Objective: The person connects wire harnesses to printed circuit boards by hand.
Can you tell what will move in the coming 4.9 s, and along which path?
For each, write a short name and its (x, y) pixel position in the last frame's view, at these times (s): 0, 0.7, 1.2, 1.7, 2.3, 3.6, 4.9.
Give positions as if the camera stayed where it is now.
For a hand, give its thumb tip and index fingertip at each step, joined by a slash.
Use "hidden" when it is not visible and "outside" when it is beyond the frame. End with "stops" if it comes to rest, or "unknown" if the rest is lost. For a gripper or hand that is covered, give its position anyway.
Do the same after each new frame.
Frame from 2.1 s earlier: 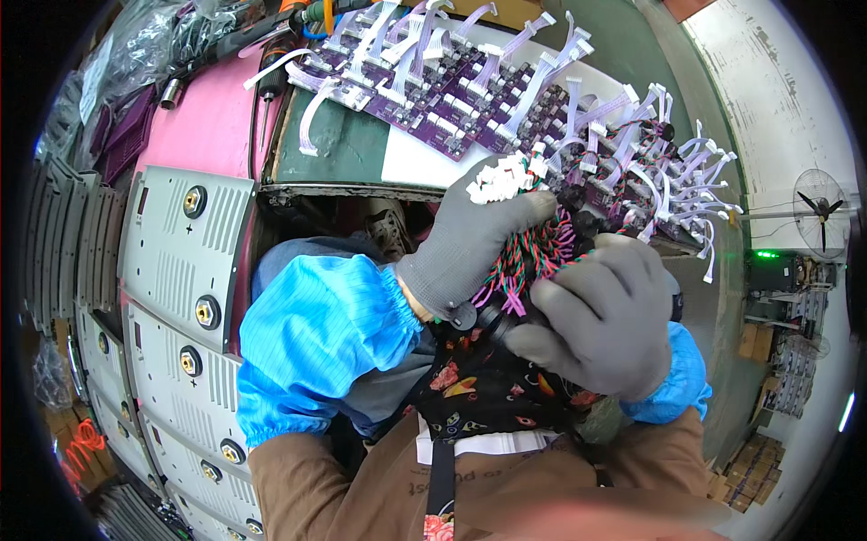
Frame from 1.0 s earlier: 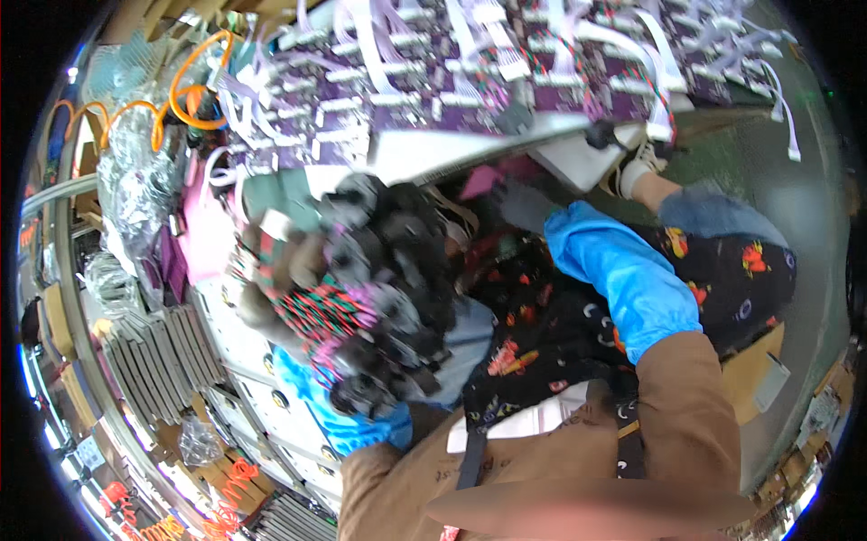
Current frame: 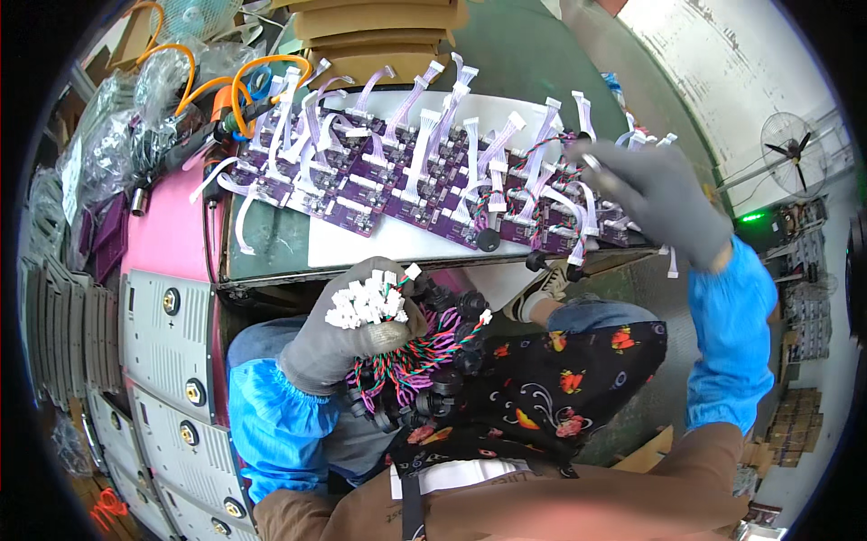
purple circuit board panel with ribbon cables: (542, 203) (542, 203) (542, 203) (542, 203) (542, 203) (534, 200) (510, 60)
twisted wire harness with black knob: (574, 157) (555, 151) (576, 148) (548, 153) (534, 156) hidden hidden
left hand: (402, 338)/(407, 281) (426, 344)/(424, 298) (428, 341)/(428, 295) (428, 343)/(424, 293) (425, 339)/(423, 296) (418, 336)/(414, 294) (408, 338)/(401, 296)
right hand: (587, 181)/(582, 155) (534, 140)/(543, 126) (536, 130)/(534, 124) (529, 140)/(528, 127) (513, 149)/(518, 138) (509, 148)/(518, 144) (518, 20)/(524, 13)

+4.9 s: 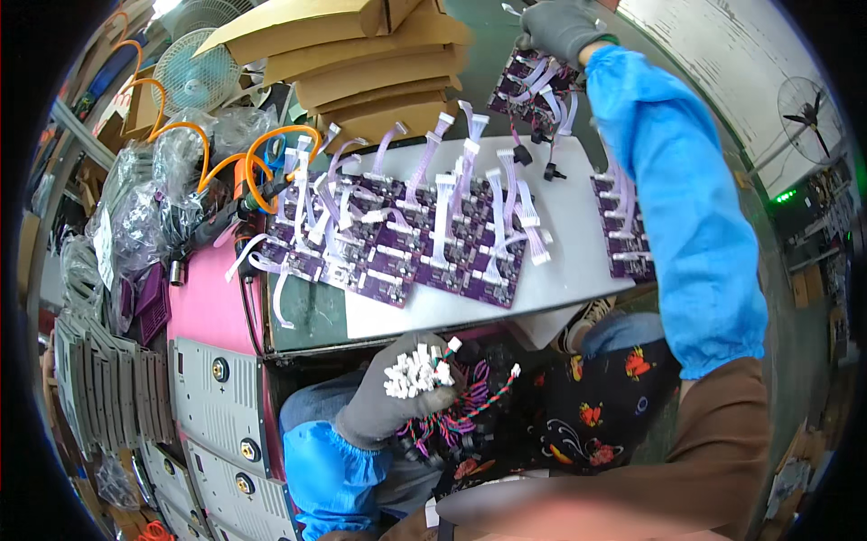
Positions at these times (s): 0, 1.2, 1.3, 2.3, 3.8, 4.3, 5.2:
bundle of wire harnesses with white plugs: (440, 399) (594, 305) (599, 297) (580, 342) (602, 379) (591, 346) (576, 315)
twisted wire harness with black knob: hidden (622, 253) (622, 253) (693, 208) (622, 166) hidden hidden
left hand: (455, 402)/(447, 357) (622, 276)/(619, 245) (629, 267)/(626, 231) (591, 339)/(598, 278) (624, 386)/(637, 335) (615, 333)/(614, 291) (582, 275)/(593, 266)
right hand: (532, 42)/(537, 33) (624, 237)/(601, 218) (630, 230)/(606, 213) (714, 177)/(699, 170) (622, 165)/(617, 165) (607, 163)/(598, 143) (673, 274)/(675, 253)

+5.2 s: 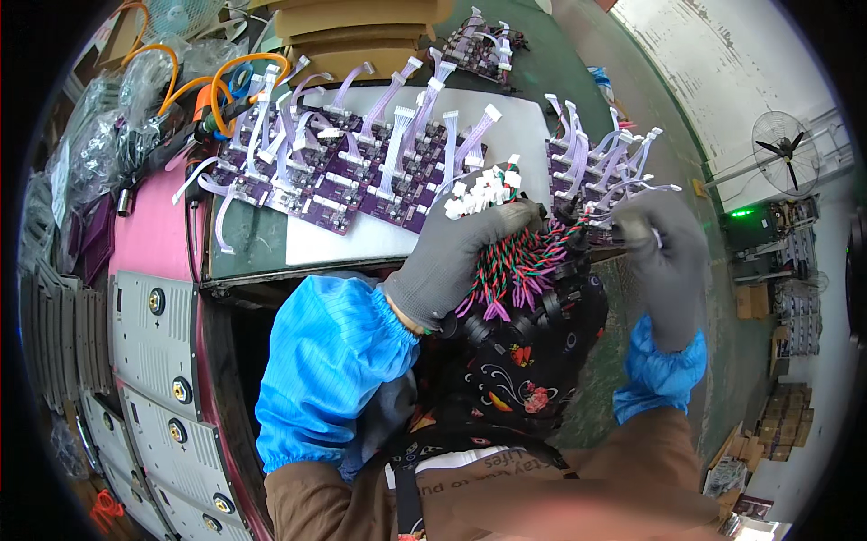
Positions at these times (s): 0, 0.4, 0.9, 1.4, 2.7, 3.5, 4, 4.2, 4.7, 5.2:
bundle of wire harnesses with white plugs: (512, 253) (520, 267) (520, 270) (530, 316) (534, 325) (537, 329) (539, 330) (537, 328) (533, 318) (507, 264)
twisted wire harness with black knob: hidden (564, 246) (630, 247) (599, 170) (580, 165) (583, 173) (581, 172) (582, 173) (559, 162) (527, 147)
left hand: (521, 214)/(533, 209) (542, 234)/(528, 184) (545, 243)/(533, 197) (557, 314)/(564, 267) (562, 323)/(569, 279) (563, 324)/(569, 284) (566, 324)/(570, 282) (565, 323)/(569, 281) (561, 308)/(567, 260) (526, 231)/(528, 202)
right hand: (612, 220)/(616, 206) (568, 214)/(566, 229) (681, 241)/(657, 215) (597, 121)/(583, 114) (572, 143)/(571, 140) (565, 149)/(576, 148) (566, 151)/(573, 146) (566, 152)/(571, 145) (563, 150)/(575, 137) (557, 210)/(562, 188)

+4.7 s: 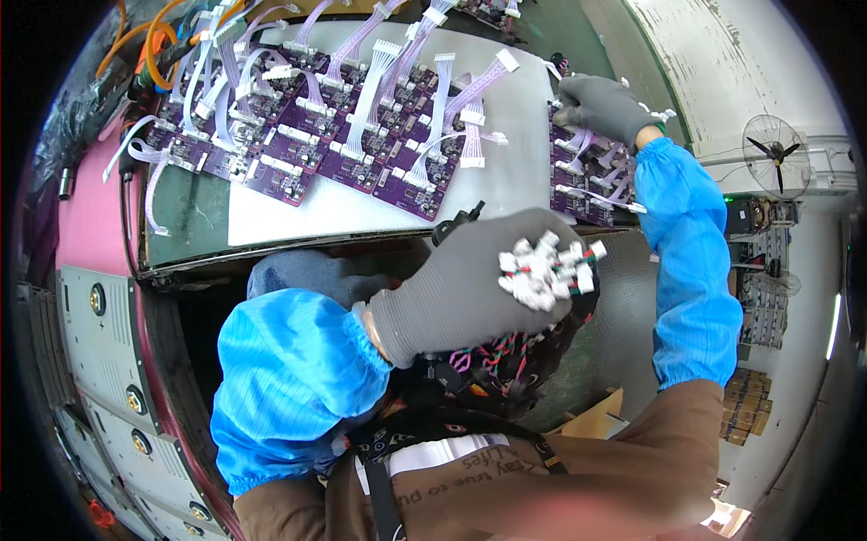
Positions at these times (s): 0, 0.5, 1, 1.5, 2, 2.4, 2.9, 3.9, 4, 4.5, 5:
bundle of wire harnesses with white plugs: (526, 318) (501, 256) (497, 253) (497, 263) (507, 286) (510, 302) (507, 302) (501, 276) (499, 272) (492, 253) (487, 251)
twisted wire harness with black knob: (556, 128) (526, 106) stops
twisted wire harness with black knob: hidden hidden (544, 193) (598, 151) (581, 165) (576, 155) (572, 158) hidden hidden hidden hidden
twisted wire harness with black knob: hidden hidden hidden hidden hidden hidden hidden hidden hidden (534, 217) (593, 209)
left hand: (559, 309)/(570, 253) (531, 220)/(533, 180) (527, 213)/(518, 154) (532, 231)/(525, 176) (550, 273)/(552, 210) (550, 291)/(560, 233) (549, 295)/(553, 232) (537, 254)/(536, 197) (536, 246)/(532, 187) (518, 213)/(513, 159) (517, 199)/(513, 164)
right hand: (559, 116)/(574, 104) (570, 196)/(576, 168) (572, 204)/(566, 185) (603, 119)/(602, 110) (580, 139)/(581, 132) (578, 138)/(572, 130) (571, 142)/(567, 135) (557, 138)/(551, 120) (564, 149)/(562, 120) (548, 222)/(551, 196) (634, 184)/(618, 169)

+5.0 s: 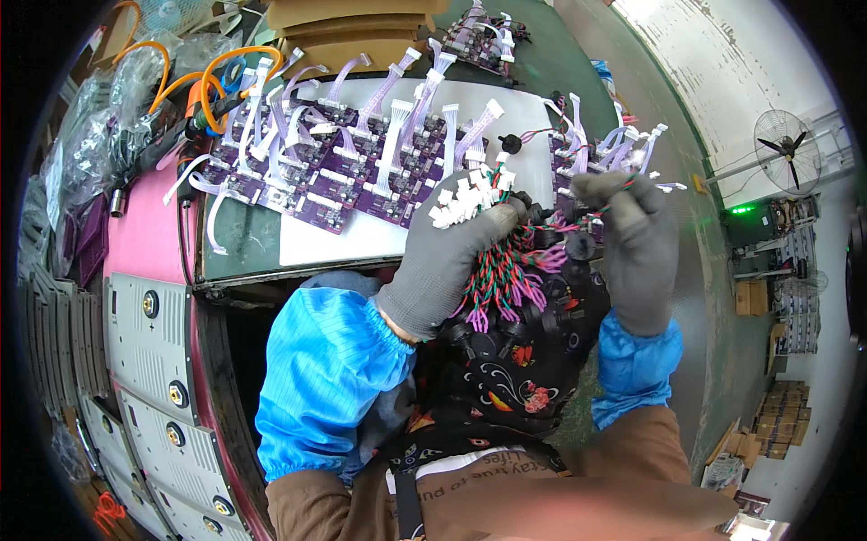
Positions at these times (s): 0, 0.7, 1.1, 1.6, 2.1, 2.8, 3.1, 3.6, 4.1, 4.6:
bundle of wire harnesses with white plugs: (494, 264) (515, 296) (525, 304) (524, 306) (522, 307) (501, 272) (501, 278) stops
twisted wire harness with black knob: (583, 219) (601, 179) (588, 188) (585, 199) (581, 202) (560, 214) hidden hidden hidden hidden
twisted wire harness with black knob: hidden hidden hidden hidden hidden hidden (530, 250) (595, 215) (590, 206) (595, 229)
left hand: (514, 217)/(512, 189) (544, 276)/(539, 236) (550, 293)/(550, 250) (550, 302)/(554, 254) (548, 300)/(550, 254) (518, 236)/(516, 203) (520, 236)/(514, 202) (518, 232)/(509, 193) (523, 232)/(512, 199) (526, 237)/(513, 206)
right hand: (615, 192)/(601, 181) (595, 149)/(596, 148) (579, 164)/(583, 159) (583, 184)/(586, 180) (582, 189)/(582, 183) (569, 216)/(577, 193) (535, 265)/(547, 242) (597, 196)/(586, 180) (587, 183)/(584, 171) (586, 209)/(584, 200)

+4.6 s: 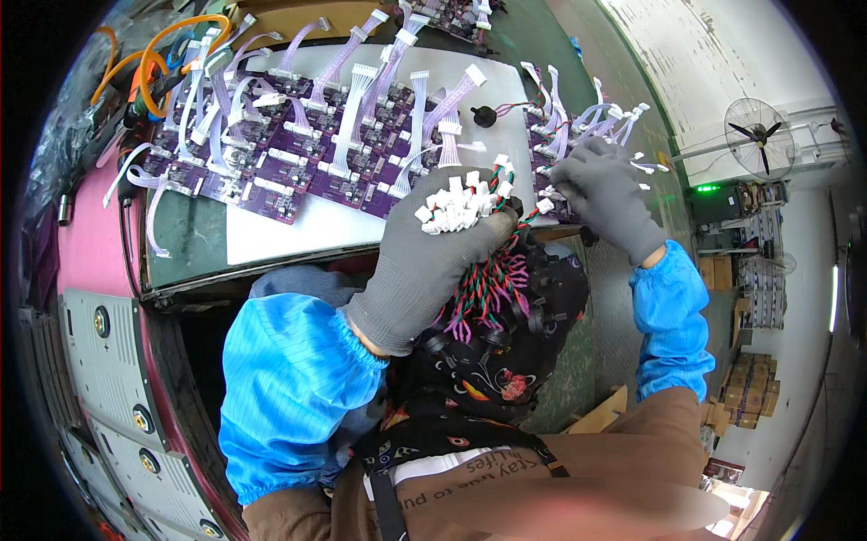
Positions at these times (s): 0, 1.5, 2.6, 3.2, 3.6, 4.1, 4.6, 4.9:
twisted wire harness with black knob: (576, 210) (552, 209) (562, 219) stops
twisted wire harness with black knob: hidden hidden (686, 218) (626, 105) stops
left hand: (512, 222)/(495, 187) (512, 229)/(503, 189) (499, 227)/(494, 186) (488, 240)/(480, 201) (494, 243)/(481, 212) (510, 248)/(484, 210) (511, 248)/(490, 207) (493, 232)/(488, 193)
right hand: (565, 188)/(564, 178) (557, 193)/(554, 185) (713, 201)/(699, 190) (577, 149)/(573, 148) (560, 113)/(554, 110) (565, 117)/(554, 112) (564, 119)/(552, 117) (568, 114)/(566, 111)

